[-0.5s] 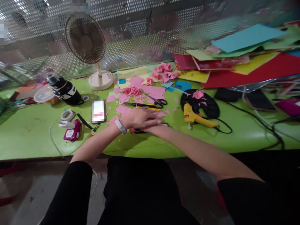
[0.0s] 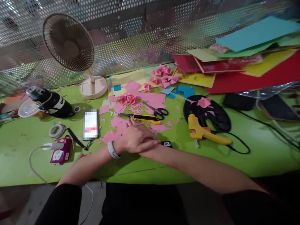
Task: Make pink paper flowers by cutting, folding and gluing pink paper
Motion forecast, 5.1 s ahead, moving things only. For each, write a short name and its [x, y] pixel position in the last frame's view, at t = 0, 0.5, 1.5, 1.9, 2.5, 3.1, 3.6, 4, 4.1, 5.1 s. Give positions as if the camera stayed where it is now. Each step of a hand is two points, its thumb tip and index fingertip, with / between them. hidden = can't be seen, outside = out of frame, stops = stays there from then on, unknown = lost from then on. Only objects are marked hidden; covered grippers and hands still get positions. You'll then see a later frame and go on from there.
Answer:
pink paper flower: hidden hidden [130, 118] [134, 121] [131, 124] [131, 126] [135, 129] [133, 132] [132, 132] [133, 124]
left hand: [159, 144]/[155, 144] [141, 132]/[146, 129] [122, 124]/[121, 118] [125, 125]/[127, 120] [126, 122]/[126, 117] [130, 127]/[129, 120] [134, 136]/[134, 122] [136, 141]/[134, 123] [135, 140]/[133, 123] [129, 127]/[131, 120]

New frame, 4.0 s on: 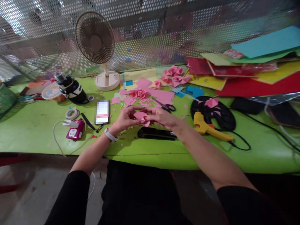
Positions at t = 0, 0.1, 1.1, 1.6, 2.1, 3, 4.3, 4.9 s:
pink paper flower: [142, 118] [141, 118] [143, 111] [142, 111] [142, 112] [140, 113] [141, 114] [142, 115]
left hand: [144, 124]/[144, 110] [144, 123]/[143, 110] [139, 113]/[142, 108] [138, 113]/[140, 108] [138, 114]/[140, 109] [138, 114]/[140, 109] [139, 115]/[141, 109] [140, 116]/[143, 112]
right hand: [143, 119]/[137, 113] [144, 119]/[139, 114] [141, 116]/[140, 105] [145, 112]/[141, 107] [145, 111]/[142, 107] [145, 113]/[146, 111] [145, 115]/[146, 115] [145, 116]/[145, 117]

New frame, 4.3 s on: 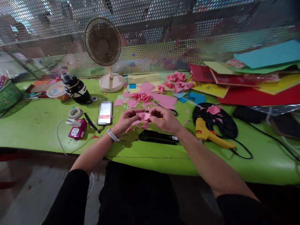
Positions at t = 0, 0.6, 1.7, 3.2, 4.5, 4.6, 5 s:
pink paper flower: [144, 116] [145, 118] [145, 116] [146, 115] [146, 116] [145, 117] [139, 109]
left hand: [142, 117]/[144, 111] [143, 118]/[146, 114] [143, 119]/[145, 116] [141, 113]/[143, 109] [142, 119]/[146, 113] [142, 119]/[146, 114] [138, 111]/[139, 111]
right hand: [148, 118]/[149, 118] [148, 118]/[147, 119] [147, 119]/[145, 120] [148, 118]/[151, 123] [147, 119]/[149, 118] [147, 119]/[148, 118] [159, 106]/[156, 104]

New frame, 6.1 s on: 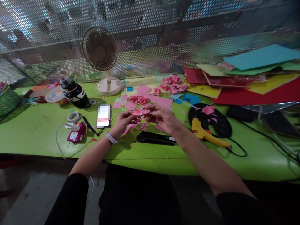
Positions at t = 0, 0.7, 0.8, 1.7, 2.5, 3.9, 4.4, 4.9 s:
pink paper flower: [141, 112] [141, 113] [141, 113] [142, 116] stops
left hand: [137, 115]/[137, 115] [138, 115]/[138, 115] [138, 115]/[138, 115] [139, 116]/[139, 115] [135, 116]/[138, 115] [140, 121]/[139, 121] [139, 124]/[141, 119] [138, 124]/[141, 117]
right hand: [150, 114]/[146, 109] [150, 115]/[147, 110] [150, 114]/[147, 110] [148, 115]/[145, 112] [148, 115]/[140, 112] [144, 119]/[143, 119] [144, 121]/[140, 121] [144, 126]/[137, 118]

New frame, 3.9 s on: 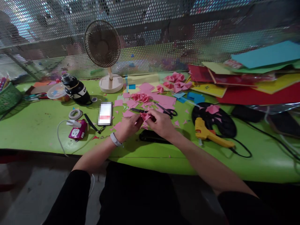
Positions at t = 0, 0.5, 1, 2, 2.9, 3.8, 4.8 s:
pink paper flower: [145, 117] [145, 116] [144, 115] [141, 112] [144, 112] [147, 107] [148, 106]
left hand: [142, 119]/[141, 119] [141, 122]/[143, 117] [140, 122]/[144, 115] [138, 115]/[140, 116] [140, 116]/[141, 107] [133, 107]/[132, 99] [129, 118]/[126, 111]
right hand: [146, 117]/[146, 118] [147, 119]/[142, 119] [146, 125]/[139, 116] [147, 116]/[146, 118] [147, 115]/[144, 108] [151, 111]/[150, 103] [154, 108]/[151, 105]

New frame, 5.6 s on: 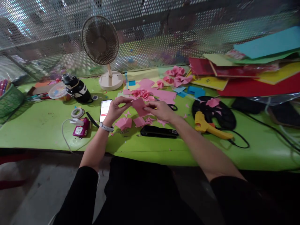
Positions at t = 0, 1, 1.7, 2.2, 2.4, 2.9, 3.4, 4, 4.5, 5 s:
pink paper squares: [140, 106] [138, 106] [138, 107] [140, 106] [142, 108] [144, 110] [141, 105] [142, 107] [140, 104] [133, 102]
black scissors: [170, 106] [170, 106] [170, 106] [170, 106] [170, 106] [170, 106] [170, 106] [170, 106] [166, 105] [168, 100]
left hand: [133, 104]/[133, 101] [136, 104]/[141, 105] [142, 110]/[144, 108] [142, 110]/[143, 108] [144, 112]/[146, 110] [147, 115]/[147, 117] [145, 112]/[144, 114] [140, 106]/[137, 111] [140, 107]/[134, 107] [138, 107]/[135, 105]
right hand: [142, 110]/[143, 110] [143, 107]/[145, 108] [143, 108]/[147, 109] [145, 105]/[148, 106] [145, 104]/[146, 104] [145, 104]/[147, 108] [142, 110]/[148, 114] [146, 108]/[153, 113] [168, 112]/[171, 110] [169, 108]/[172, 106]

